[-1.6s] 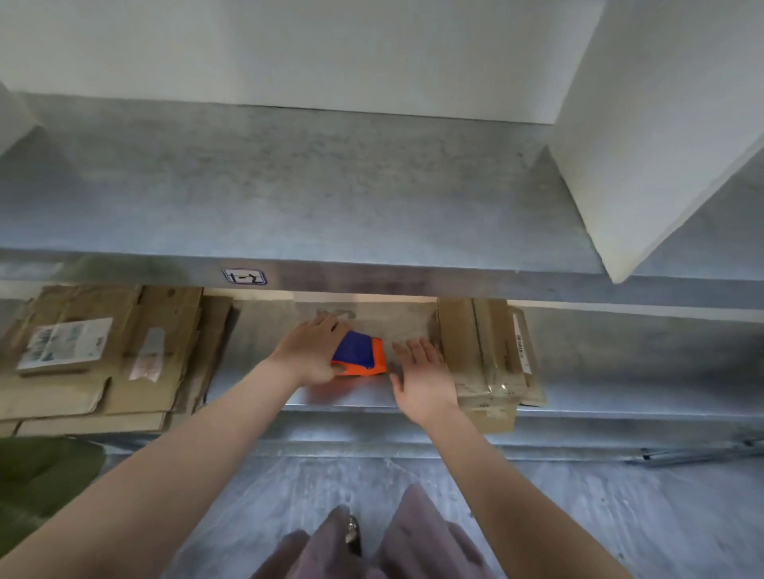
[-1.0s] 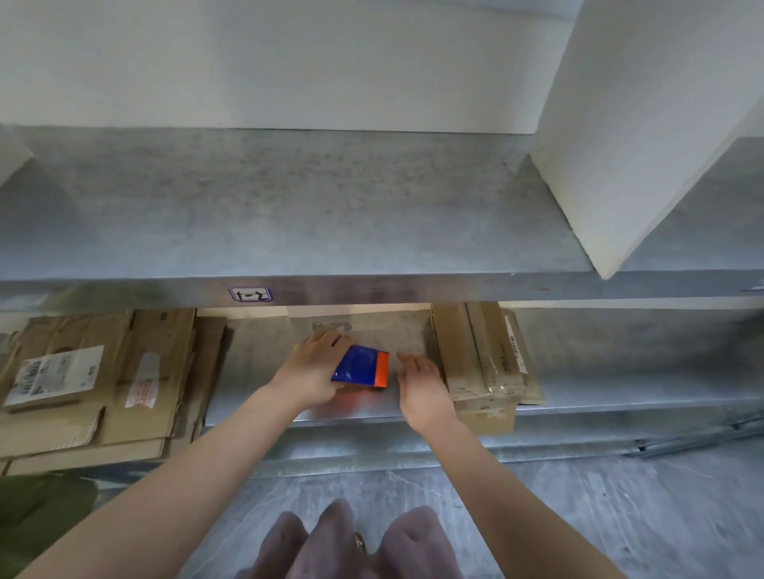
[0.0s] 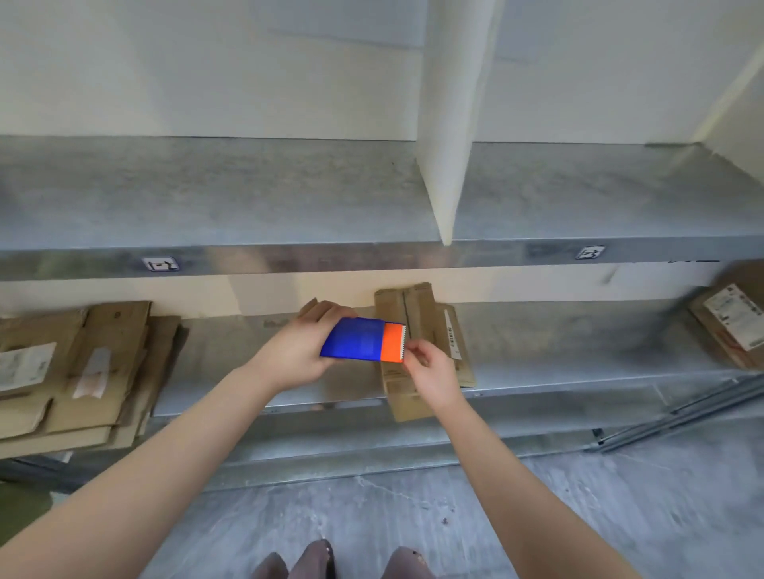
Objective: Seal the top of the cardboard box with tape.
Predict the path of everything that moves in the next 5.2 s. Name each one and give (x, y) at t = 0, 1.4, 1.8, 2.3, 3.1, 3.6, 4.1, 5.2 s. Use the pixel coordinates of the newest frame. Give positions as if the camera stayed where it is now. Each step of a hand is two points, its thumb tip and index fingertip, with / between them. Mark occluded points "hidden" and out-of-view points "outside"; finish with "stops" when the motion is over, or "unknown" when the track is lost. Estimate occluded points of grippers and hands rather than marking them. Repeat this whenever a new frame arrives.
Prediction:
blue and orange tape dispenser: (353, 339) (339, 375) (347, 371) (317, 376) (318, 383) (320, 371) (300, 365) (300, 365)
left hand: (339, 349)/(352, 317) (339, 389)/(336, 351) (348, 385)/(345, 348) (311, 391)/(313, 350) (312, 396)/(321, 357) (319, 374)/(326, 348) (388, 388)/(386, 355) (395, 370)/(373, 345)
right hand: (404, 353)/(398, 349) (455, 374)/(453, 381) (456, 373)/(451, 357) (433, 371)/(434, 360) (433, 372)/(433, 359) (433, 371)/(434, 358) (432, 382)/(433, 356) (433, 378)/(434, 353)

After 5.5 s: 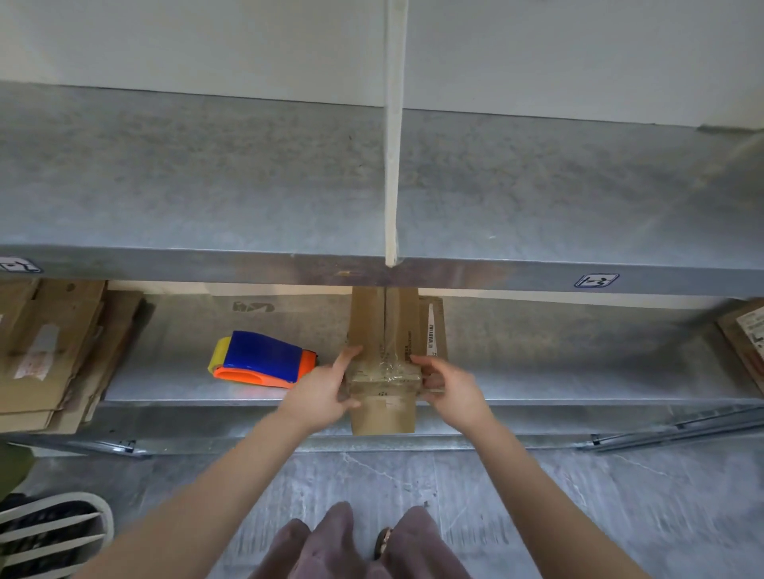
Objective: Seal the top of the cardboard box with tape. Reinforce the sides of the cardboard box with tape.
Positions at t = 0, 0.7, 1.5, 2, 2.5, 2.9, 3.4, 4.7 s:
small narrow cardboard box: (384, 351) (389, 351) (427, 362) (409, 353) (405, 361) (392, 355) (388, 358) (391, 364)
left hand: (359, 397)/(361, 346) (371, 388)/(365, 348) (390, 363)/(381, 322) (373, 387)/(366, 319) (397, 419)/(389, 370) (394, 417)/(393, 373) (297, 402)/(297, 358) (252, 384)/(267, 352)
right hand: (426, 394)/(412, 362) (401, 381)/(414, 356) (453, 403)/(479, 375) (452, 369)/(468, 346) (400, 423)/(420, 378) (402, 416)/(410, 363) (361, 416)/(365, 374) (304, 398)/(319, 361)

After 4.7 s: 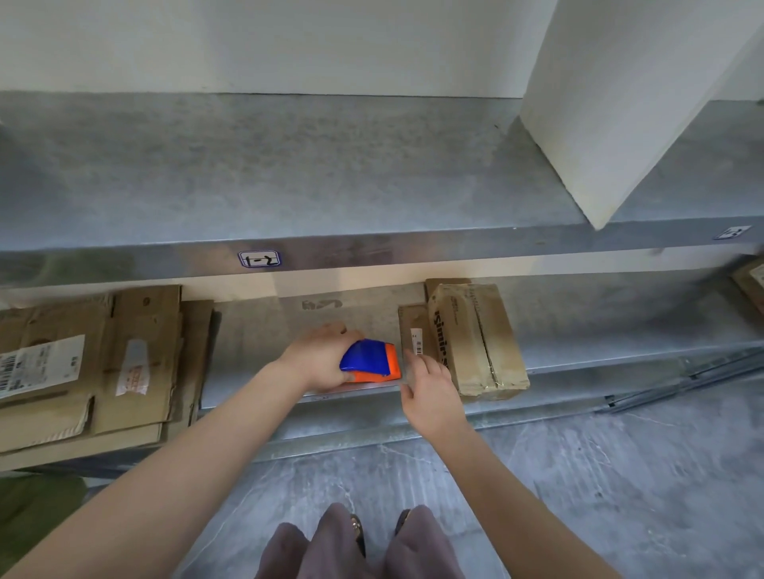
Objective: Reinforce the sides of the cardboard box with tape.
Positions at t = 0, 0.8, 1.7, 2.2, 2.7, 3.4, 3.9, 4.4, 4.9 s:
blue and orange tape dispenser: (361, 362) (363, 367) (512, 353) (516, 384) (404, 385) (402, 390) (407, 383) (396, 393) (396, 396)
small narrow cardboard box: (474, 338) (474, 338) (474, 338) (474, 338) (474, 338) (474, 338) (474, 328) (465, 314) (464, 316)
left hand: (360, 372)/(364, 341) (365, 382)/(368, 339) (509, 373)/(525, 323) (520, 414)/(523, 354) (406, 413)/(417, 353) (407, 406)/(402, 353) (412, 399)/(405, 346) (396, 415)/(391, 355) (397, 417)/(390, 355)
right hand: (405, 381)/(410, 346) (416, 373)/(419, 337) (543, 347)/(527, 339) (555, 369)/(559, 377) (562, 369)/(564, 376) (521, 373)/(515, 375) (513, 380)/(506, 347) (491, 354)/(487, 322) (489, 357)/(486, 324)

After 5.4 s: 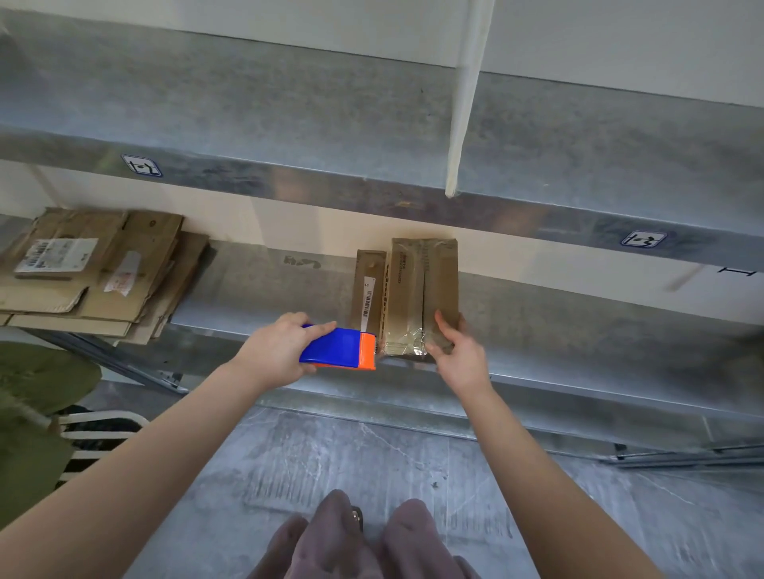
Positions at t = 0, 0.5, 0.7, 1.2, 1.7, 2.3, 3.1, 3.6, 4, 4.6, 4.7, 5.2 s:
blue and orange tape dispenser: (328, 349) (318, 345) (313, 351) (276, 324) (279, 318) stops
small narrow cardboard box: (418, 300) (416, 297) (417, 298) (413, 294) (409, 294) (414, 292) (418, 293) (420, 293) (415, 298) (418, 326) (422, 325) (463, 275)
left hand: (320, 360)/(336, 313) (316, 355)/(318, 308) (314, 361)/(313, 322) (272, 342)/(281, 300) (263, 325)/(286, 291) (406, 371)/(409, 330) (394, 341)/(373, 306) (411, 340)/(394, 300) (383, 344)/(365, 320) (408, 338)/(385, 303) (417, 319)/(390, 292) (431, 295)/(415, 250)
right hand: (428, 342)/(436, 312) (426, 340)/(435, 310) (427, 340)/(435, 309) (421, 339)/(431, 308) (417, 339)/(427, 308) (428, 366)/(432, 331) (432, 354)/(439, 321) (415, 346)/(436, 319) (440, 358)/(449, 330) (435, 351)/(450, 337) (442, 333)/(457, 322) (480, 333)/(486, 300)

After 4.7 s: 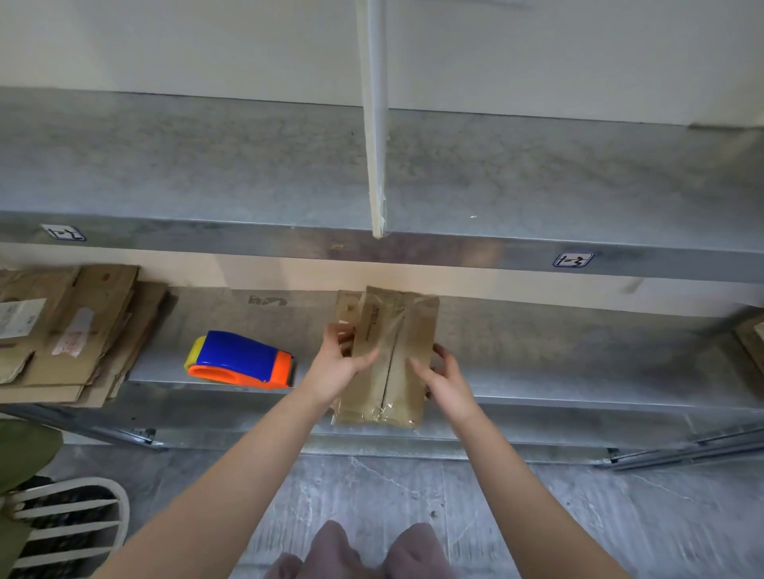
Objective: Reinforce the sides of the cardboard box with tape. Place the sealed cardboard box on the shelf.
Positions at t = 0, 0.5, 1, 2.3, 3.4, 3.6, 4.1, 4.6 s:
small narrow cardboard box: (388, 356) (417, 302) (402, 349) (576, 377) (758, 363) (741, 361) stops
left hand: (381, 350)/(354, 324) (388, 328)/(369, 283) (387, 400)/(358, 341) (481, 411)/(488, 355) outside/(727, 371) outside/(722, 382) (742, 436)/(734, 394) (653, 486)/(644, 427)
right hand: (410, 361)/(425, 347) (442, 361)/(446, 326) (424, 399)/(444, 352) (587, 440)/(629, 397) outside outside outside (691, 490)/(697, 437)

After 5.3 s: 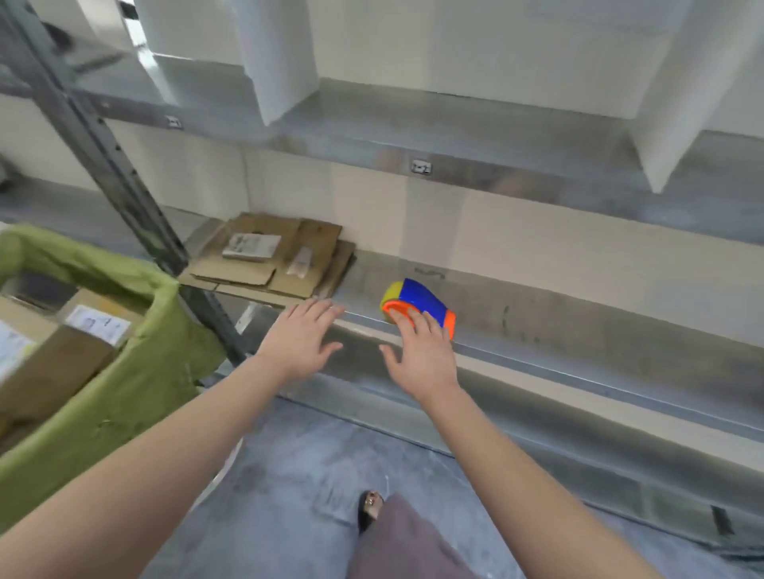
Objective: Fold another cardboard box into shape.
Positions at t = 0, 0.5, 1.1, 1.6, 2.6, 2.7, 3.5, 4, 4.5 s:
cardboard box with white shipping label: (265, 252) (265, 252) (263, 252) (295, 246) (558, 308) (561, 310) (601, 314) (610, 326) (612, 330)
left hand: (339, 345)/(339, 308) (219, 272)/(216, 249) (222, 261)/(220, 244) (251, 260)/(252, 225) (499, 296)/(488, 278) (500, 296)/(495, 282) (556, 307)/(552, 265) (584, 311)/(579, 301) (587, 309)/(579, 277)
right hand: (382, 346)/(394, 311) (296, 287)/(307, 266) (289, 274)/(318, 258) (330, 256)/(359, 238) (616, 347)/(659, 325) (617, 337)/(654, 318) (627, 334)/(672, 304) (665, 325)/(657, 320) (657, 339)/(665, 301)

